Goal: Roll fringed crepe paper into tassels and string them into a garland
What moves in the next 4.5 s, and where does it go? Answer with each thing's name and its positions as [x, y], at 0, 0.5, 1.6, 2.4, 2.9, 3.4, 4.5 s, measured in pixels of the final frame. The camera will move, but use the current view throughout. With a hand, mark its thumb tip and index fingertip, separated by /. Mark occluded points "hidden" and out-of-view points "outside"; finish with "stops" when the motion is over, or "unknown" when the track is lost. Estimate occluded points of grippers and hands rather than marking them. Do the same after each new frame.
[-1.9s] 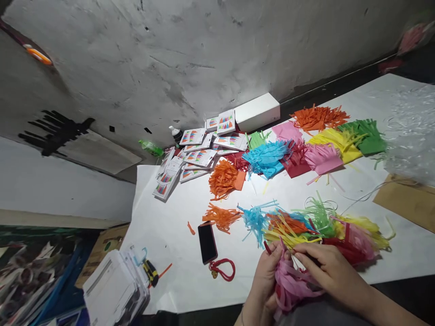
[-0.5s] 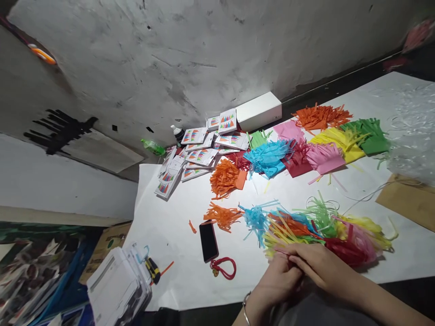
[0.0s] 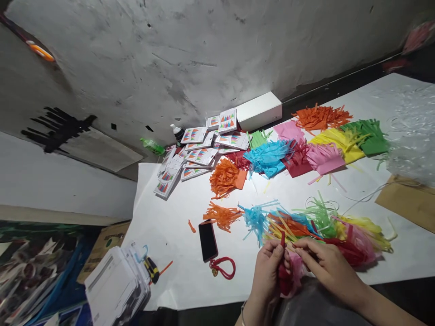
multicolored tassel garland on white string: [324, 235] [324, 236] [320, 236] [316, 230] [322, 235] [322, 236] [317, 234]
red paper tassel: [284, 273] [284, 273] [296, 263] [288, 261] [288, 261] [288, 261] hidden
blue paper tassel: [257, 219] [257, 219] [257, 219] [257, 220] [264, 266] [273, 276] [277, 264]
left hand: [283, 244]/[283, 251] [282, 242]/[285, 251] [304, 265]/[309, 263] [247, 209]/[247, 212] [262, 240]/[257, 234] [278, 247]/[272, 241] [255, 225]/[259, 226]
right hand: [296, 250]/[290, 251] [296, 253]/[287, 251] [296, 232]/[297, 237] [307, 220]/[307, 224] [290, 244]/[285, 247] [290, 247]/[283, 250] [299, 223]/[296, 226]

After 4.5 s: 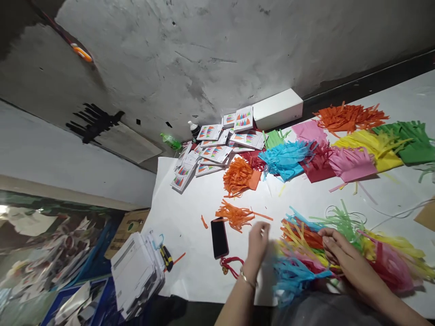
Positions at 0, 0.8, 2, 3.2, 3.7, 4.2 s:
multicolored tassel garland on white string: [343, 250] [353, 256] [351, 255] [354, 259] [356, 268] outside
orange paper tassel: [235, 216] [283, 267] [296, 274] [302, 272] [336, 290] hidden
left hand: [269, 229]/[273, 230] [284, 248]/[281, 247] [298, 252]/[293, 251] [319, 270]/[319, 264] [239, 226]/[237, 232] [230, 244]/[228, 255]
right hand: [322, 234]/[317, 237] [305, 264]/[295, 260] [310, 264]/[300, 260] [315, 258]/[315, 266] [325, 255]/[329, 264] [403, 216]/[382, 206]

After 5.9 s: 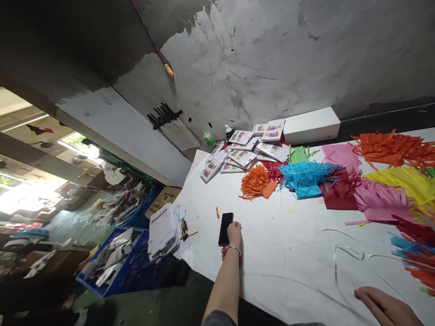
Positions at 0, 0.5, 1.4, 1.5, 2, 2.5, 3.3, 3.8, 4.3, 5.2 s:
multicolored tassel garland on white string: [418, 254] outside [390, 273] [367, 264] [333, 255] [320, 253] [316, 251] [317, 254] [318, 256] [351, 288]
left hand: [242, 218]/[240, 216] [331, 288]/[337, 288] [351, 279]/[344, 272] [328, 265]/[321, 257] [292, 245]/[286, 236] [295, 246]/[288, 238] [289, 247]/[283, 241] [282, 246]/[277, 239] [286, 246]/[280, 239] [304, 274]/[309, 279]
right hand: [357, 296]/[352, 299] [345, 288]/[349, 304] [391, 305]/[374, 295] outside/[431, 276] outside outside/[422, 272] [389, 281]/[384, 283] [386, 273]/[377, 278] outside [390, 291]/[382, 298]

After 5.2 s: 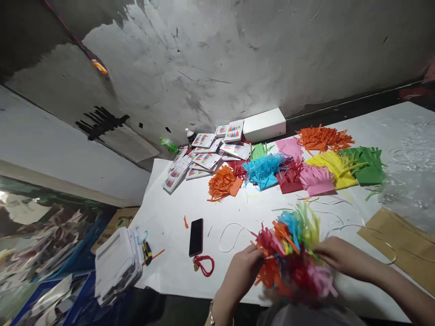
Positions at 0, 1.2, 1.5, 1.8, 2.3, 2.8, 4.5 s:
multicolored tassel garland on white string: [294, 255] [295, 240] [298, 239] [301, 240] [296, 238] [296, 232] [240, 241]
left hand: [261, 257]/[264, 260] [260, 247]/[266, 251] [271, 243]/[271, 247] [271, 242]/[269, 247] [277, 234]/[270, 240] [300, 248]/[302, 243] [247, 218]/[250, 222]
right hand: [316, 247]/[314, 255] [329, 231]/[333, 244] [332, 235]/[334, 247] [337, 235]/[336, 247] [330, 222]/[322, 229] [294, 237]/[297, 251] [355, 216]/[348, 214]

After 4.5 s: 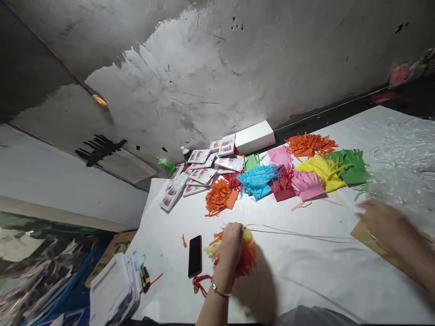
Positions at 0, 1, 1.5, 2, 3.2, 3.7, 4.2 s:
multicolored tassel garland on white string: [235, 254] [292, 257] [294, 281] [280, 264] [278, 272] [287, 275] [290, 275]
left hand: [241, 230]/[244, 233] [289, 256]/[287, 250] [284, 260]/[286, 247] [282, 260]/[285, 241] [278, 265]/[284, 262] [290, 274]/[273, 235] [294, 295]/[277, 235]
right hand: [337, 217]/[334, 216] [288, 249]/[294, 264] [288, 257]/[280, 258] [288, 257]/[290, 266] [289, 253]/[298, 268] [282, 267]/[296, 283] [280, 265]/[290, 275]

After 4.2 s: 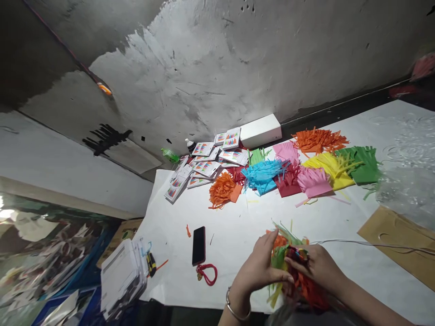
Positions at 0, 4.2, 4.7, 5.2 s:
multicolored tassel garland on white string: [296, 270] [283, 254] [296, 263] [296, 267]
right hand: [285, 260]/[295, 270] [305, 249]/[299, 254] [301, 245]/[291, 243] [296, 259]/[303, 267]

